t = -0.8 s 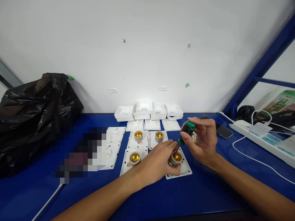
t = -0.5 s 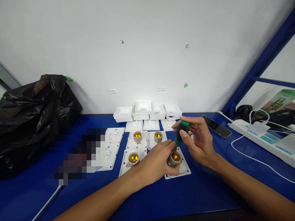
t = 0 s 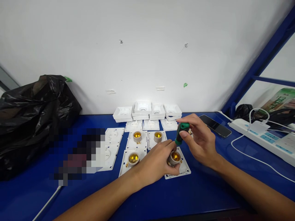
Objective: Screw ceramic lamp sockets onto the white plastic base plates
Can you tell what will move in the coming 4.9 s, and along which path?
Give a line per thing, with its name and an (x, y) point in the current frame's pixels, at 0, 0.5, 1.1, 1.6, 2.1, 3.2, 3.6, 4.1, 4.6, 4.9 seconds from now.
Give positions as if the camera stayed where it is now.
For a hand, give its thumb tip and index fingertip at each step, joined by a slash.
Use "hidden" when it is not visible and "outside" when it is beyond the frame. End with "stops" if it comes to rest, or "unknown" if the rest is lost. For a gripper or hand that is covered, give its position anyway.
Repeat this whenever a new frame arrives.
right hand: (181, 134)/(177, 121) (182, 133)/(178, 121) (183, 133)/(181, 121) (181, 136)/(179, 121) (182, 134)/(179, 117) (176, 136)/(180, 121) (178, 133)/(182, 120) (183, 133)/(179, 118) (182, 134)/(180, 119) (176, 136)/(186, 123)

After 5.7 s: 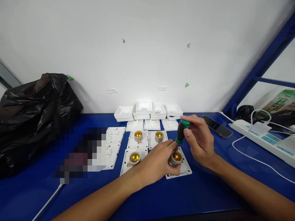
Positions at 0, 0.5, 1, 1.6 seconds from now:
right hand: (183, 132)/(183, 119) (180, 134)/(187, 121) (179, 137)/(182, 120) (177, 137)/(184, 120)

